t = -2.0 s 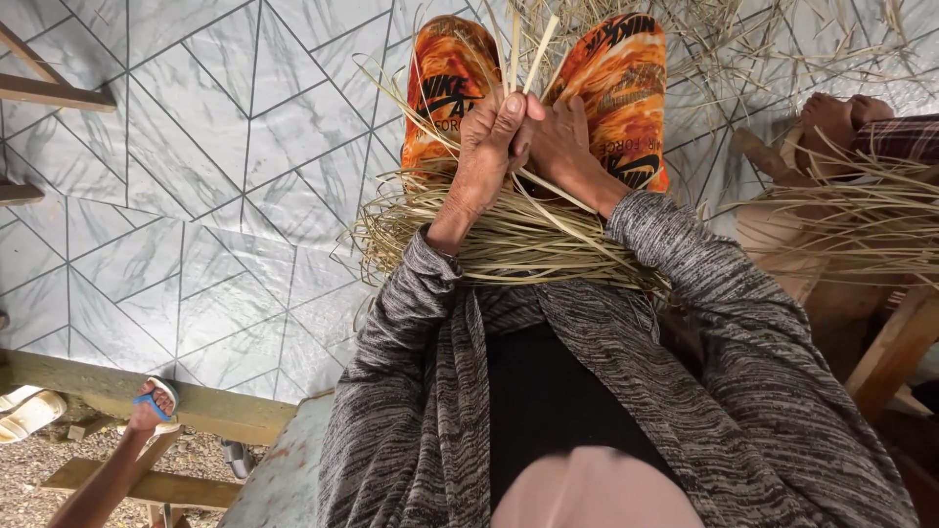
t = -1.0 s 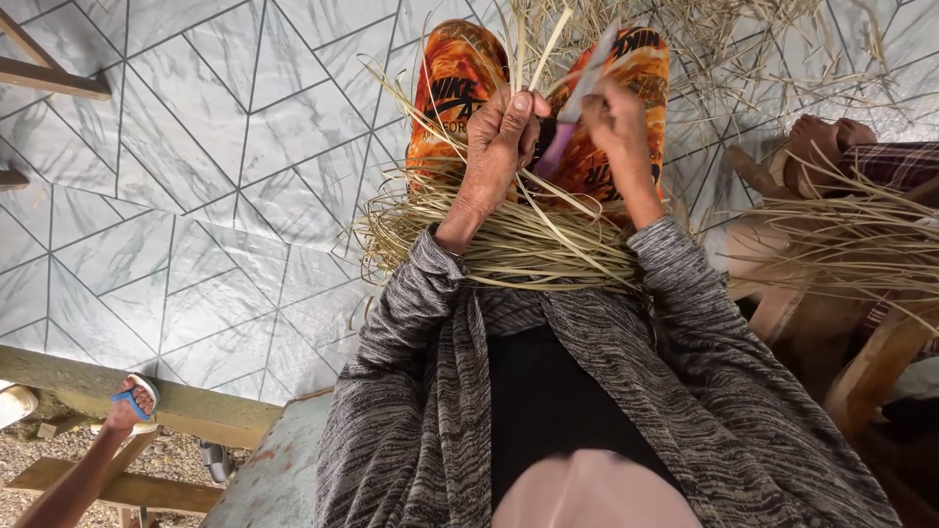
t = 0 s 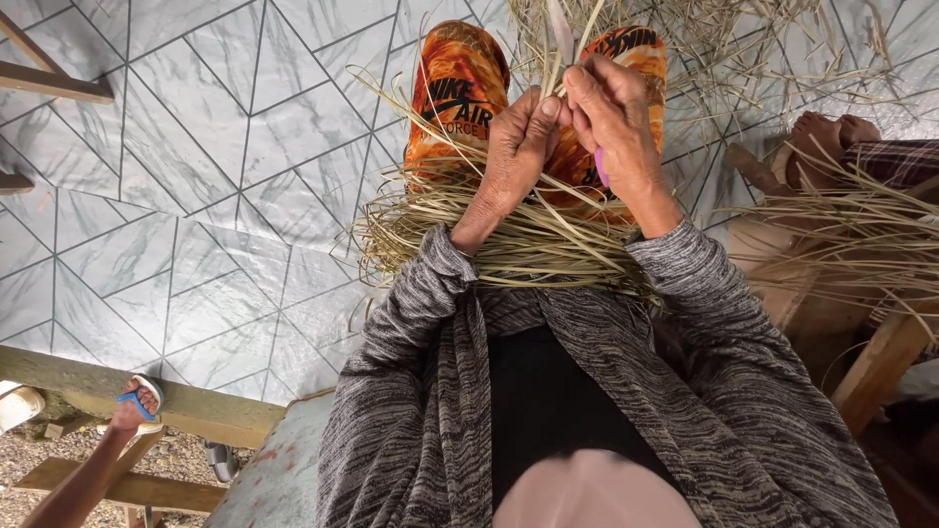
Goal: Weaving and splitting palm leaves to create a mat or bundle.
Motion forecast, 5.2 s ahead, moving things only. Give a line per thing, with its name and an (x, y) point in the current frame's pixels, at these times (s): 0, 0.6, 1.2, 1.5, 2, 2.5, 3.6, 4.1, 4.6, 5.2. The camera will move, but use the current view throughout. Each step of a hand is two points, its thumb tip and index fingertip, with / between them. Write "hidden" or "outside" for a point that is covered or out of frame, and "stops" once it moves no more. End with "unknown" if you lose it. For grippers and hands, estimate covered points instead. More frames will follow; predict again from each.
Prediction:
knife with purple handle: (580, 91) (620, 209) (611, 125) (615, 129) (644, 208) (753, 104) (625, 185) (720, 159) (627, 133) (612, 101)
few long palm leaf strips: (552, 97) (521, 97) (593, 138) (605, 141) (605, 170) (620, 138) (611, 139) (568, 139) (596, 179) (561, 151)
left hand: (555, 103)/(564, 125) (545, 97)/(560, 113) (590, 142)/(597, 180) (605, 141)/(601, 185) (613, 154)/(605, 177) (610, 137)/(617, 163) (611, 131)/(604, 159) (568, 142)/(567, 153) (598, 170)/(585, 194) (556, 148)/(561, 170)
right hand: (571, 78)/(569, 102) (629, 169)/(625, 207) (612, 114)/(602, 136) (620, 114)/(615, 147) (635, 158)/(642, 199) (732, 92)/(727, 92) (636, 127)/(629, 173) (719, 125)/(705, 163) (611, 138)/(637, 155) (614, 100)/(617, 108)

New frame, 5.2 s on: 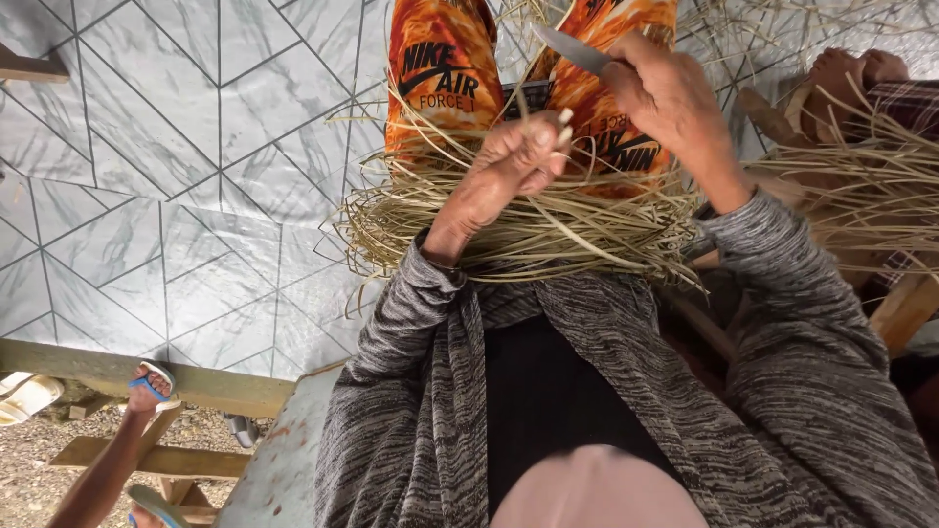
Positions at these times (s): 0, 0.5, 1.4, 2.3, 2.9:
knife with purple handle: (609, 69) (583, 67) (535, 104) stops
few long palm leaf strips: (552, 139) (514, 103) (538, 126) (606, 136) (686, 115)
left hand: (546, 137)/(552, 162) (507, 111)/(522, 143) (553, 129)/(573, 124) (622, 141)/(642, 162) (674, 152)/(684, 179)
right hand: (612, 69)/(615, 78) (556, 122)/(559, 115) (538, 121)/(521, 97) (600, 113)/(580, 122) outside/(688, 11)

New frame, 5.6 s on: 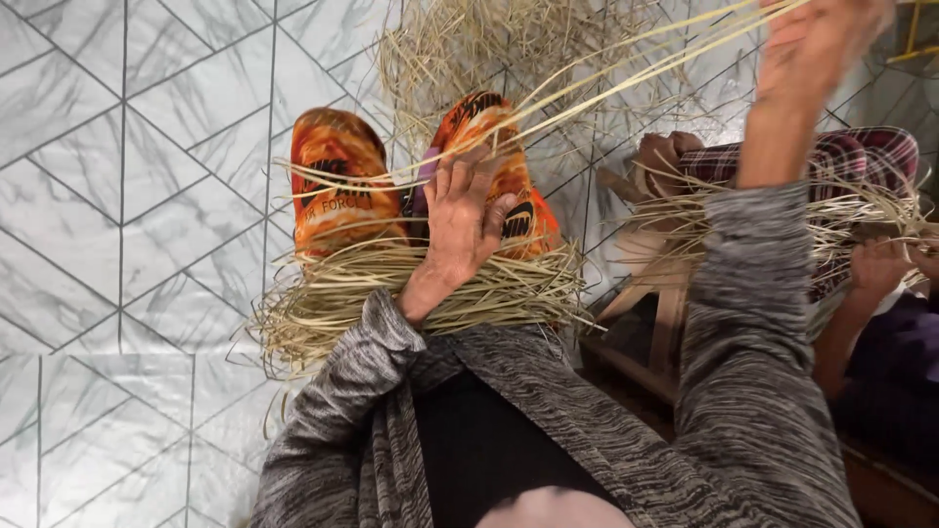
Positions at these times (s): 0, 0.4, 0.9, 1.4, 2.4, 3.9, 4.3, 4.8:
few long palm leaf strips: (572, 103) (587, 98) (578, 137) (556, 149) (501, 135) (500, 134) (497, 133) (493, 127)
left hand: (514, 196)/(504, 156) (565, 185)/(584, 170) (567, 143)/(581, 124) (546, 142)/(557, 148) (506, 129)/(518, 130) (503, 145)/(513, 138) stops
right hand: outside (724, 25)/(707, 14) (681, 104)/(669, 92) (690, 133)/(688, 117) (649, 149)/(602, 138) (530, 162)/(528, 179) (525, 164)/(516, 178) (523, 168)/(516, 184)

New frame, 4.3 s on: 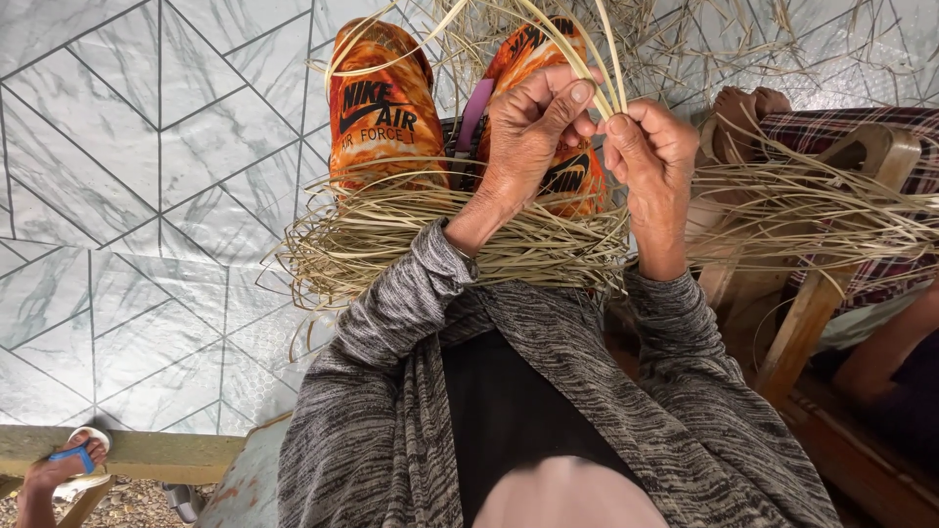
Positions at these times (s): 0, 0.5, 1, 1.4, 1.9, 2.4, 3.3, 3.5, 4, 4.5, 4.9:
few long palm leaf strips: (584, 73) (581, 65) (577, 67) (572, 74) (571, 70) (564, 67) (565, 65) (569, 63) stops
left hand: (586, 90)/(599, 76) (586, 92)/(600, 76) (587, 101)/(602, 79) (583, 107)/(600, 86) (582, 105)/(599, 101) (579, 103)/(587, 108) (574, 96)/(578, 116) (577, 99)/(585, 109) (582, 101)/(569, 127) (593, 101)/(605, 97) (579, 95)/(592, 95)
right hand: (614, 117)/(597, 132) (608, 120)/(594, 139) (607, 131)/(591, 149) (604, 139)/(589, 157) (602, 139)/(590, 156) (593, 135)/(581, 155) (590, 123)/(582, 148) (592, 123)/(587, 145) (586, 130)/(572, 150) (588, 139)/(572, 162) (585, 161)/(575, 186)

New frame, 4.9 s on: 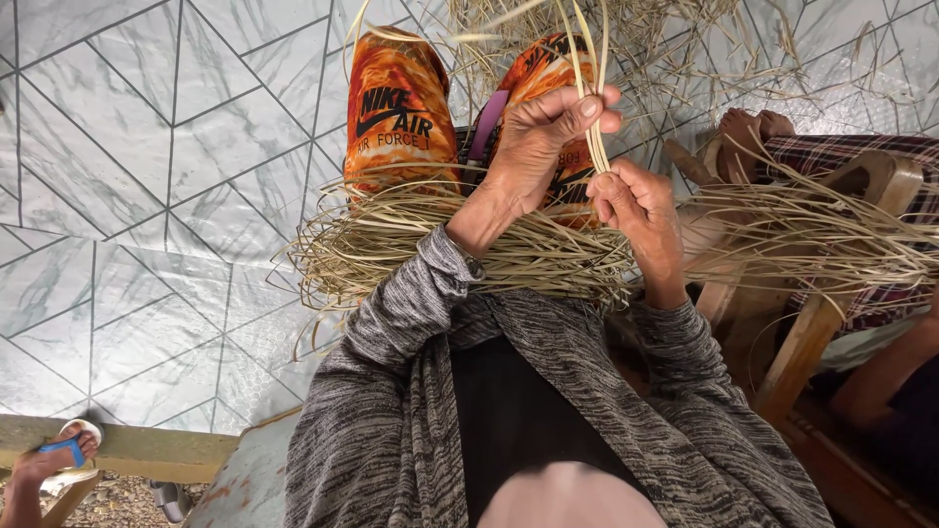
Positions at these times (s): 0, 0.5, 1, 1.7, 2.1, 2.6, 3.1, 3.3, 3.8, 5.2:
few long palm leaf strips: (588, 73) (597, 68) (670, 130) (686, 150) (642, 155) (588, 137) (549, 142) (540, 157) (485, 177) hidden
left hand: (599, 110)/(611, 110) (603, 118)/(611, 111) (599, 190)/(601, 200) (479, 238)/(491, 238) (458, 216)/(463, 210) (452, 203)/(456, 210) (477, 216)/(495, 220) (479, 219)/(492, 214) (392, 189)/(409, 188) (289, 224)/(270, 197)
right hand: (602, 173)/(590, 198) (627, 155)/(592, 139) (635, 129)/(621, 148) (857, 81)/(823, 86) (821, 99)/(799, 114) (776, 84)/(725, 94) (606, 181)/(593, 122) (487, 214)/(467, 173) (462, 229)/(449, 187) (457, 304)/(445, 230)

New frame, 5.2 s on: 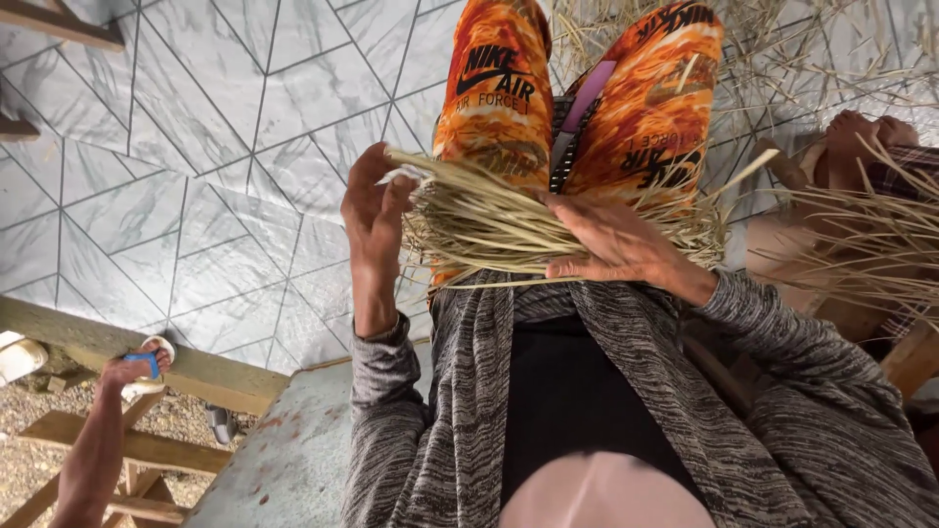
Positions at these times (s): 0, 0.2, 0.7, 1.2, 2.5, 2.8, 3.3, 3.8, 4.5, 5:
large bundle of palm leaf strips: (550, 227) (545, 221) (523, 200) (523, 185) (554, 193) (555, 190) (558, 178) (589, 137) (612, 105) (598, 129)
left hand: (399, 170)/(379, 143) (445, 213)/(362, 145) (557, 267)/(574, 192) (529, 247)/(562, 198) (516, 222)/(551, 175) (538, 242)/(559, 177) (528, 200)/(554, 169) (575, 240)/(563, 207) (623, 164)/(606, 127) (630, 140)/(614, 136)
right hand: (543, 273)/(538, 198) (553, 283)/(544, 181) (558, 261)/(561, 197) (546, 240)/(566, 211) (545, 260)/(551, 186) (545, 236)/(568, 190) (546, 234)/(567, 175) (556, 203)/(565, 186) (580, 173)/(596, 132) (581, 198)/(602, 135)

